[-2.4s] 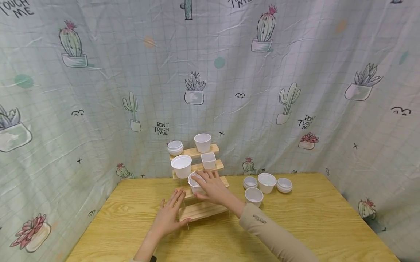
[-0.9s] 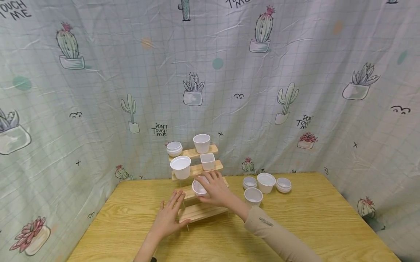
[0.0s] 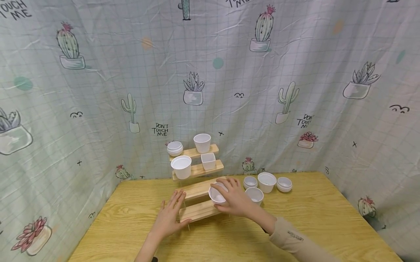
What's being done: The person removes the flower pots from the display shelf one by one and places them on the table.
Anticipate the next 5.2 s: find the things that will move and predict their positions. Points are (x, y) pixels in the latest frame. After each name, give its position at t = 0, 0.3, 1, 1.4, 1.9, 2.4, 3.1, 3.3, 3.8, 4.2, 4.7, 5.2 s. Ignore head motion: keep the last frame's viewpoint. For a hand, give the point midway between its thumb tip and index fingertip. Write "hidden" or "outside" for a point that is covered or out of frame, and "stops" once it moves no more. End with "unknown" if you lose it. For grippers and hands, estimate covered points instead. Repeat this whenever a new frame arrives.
round white flower pot: (218, 193) (227, 197) (248, 205) (258, 207) (269, 208) (279, 206) (282, 202) (280, 200) (275, 199) (273, 198) stops
right hand: (211, 196) (220, 200) (240, 208) (250, 209) (261, 209) (270, 207) (274, 202) (273, 199) (268, 198) (266, 198) stops

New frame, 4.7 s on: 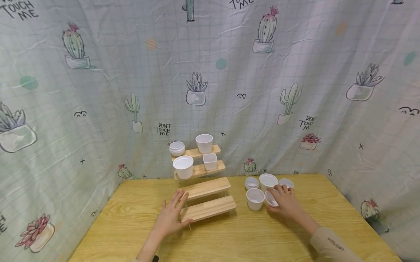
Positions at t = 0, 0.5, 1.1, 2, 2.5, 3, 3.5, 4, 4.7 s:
right hand: (266, 199) (266, 198) (267, 198) (266, 198) (252, 191) (243, 187) (231, 179) (217, 171) (206, 166)

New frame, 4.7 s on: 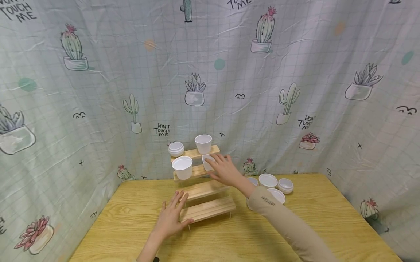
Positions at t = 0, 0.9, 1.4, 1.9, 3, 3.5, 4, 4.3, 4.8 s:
square white flower pot: (208, 163) (208, 162) (208, 163) (210, 164) (214, 167) (220, 170) (226, 173) (231, 179) (243, 188)
right hand: (205, 166) (202, 165) (202, 165) (203, 165) (207, 168) (214, 170) (220, 175) (225, 181) (236, 189)

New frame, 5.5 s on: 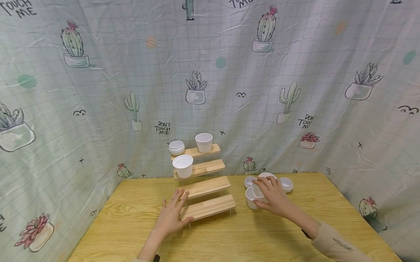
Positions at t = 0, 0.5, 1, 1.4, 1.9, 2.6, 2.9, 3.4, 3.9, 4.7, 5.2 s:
square white flower pot: (259, 190) (271, 195) (284, 196) (293, 195) (296, 193) (295, 195) (293, 196) (293, 197) stops
right hand: (252, 192) (262, 197) (276, 198) (284, 196) (290, 195) (289, 197) (287, 198) (286, 198) (285, 200) (289, 199) (278, 190)

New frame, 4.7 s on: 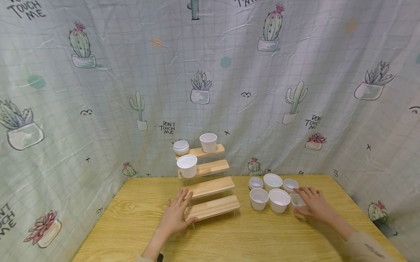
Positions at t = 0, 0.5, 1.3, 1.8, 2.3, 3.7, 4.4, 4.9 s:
right hand: (294, 201) (283, 192) (250, 189) (231, 191) (212, 185) (183, 167) (180, 164) (181, 164)

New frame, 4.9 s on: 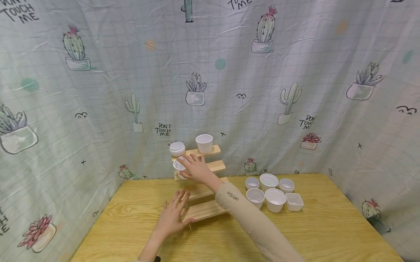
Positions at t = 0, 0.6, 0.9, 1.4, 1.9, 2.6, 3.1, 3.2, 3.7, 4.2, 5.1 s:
round white flower pot with wide rim: (183, 167) (186, 169) (189, 170) (196, 172) (203, 173) (222, 180) (236, 184) (239, 186) (249, 192) (256, 201) (259, 215)
right hand: (177, 166) (180, 167) (183, 169) (190, 172) (197, 174) (215, 181) (228, 185) (231, 187) (239, 194) (246, 203) (250, 216)

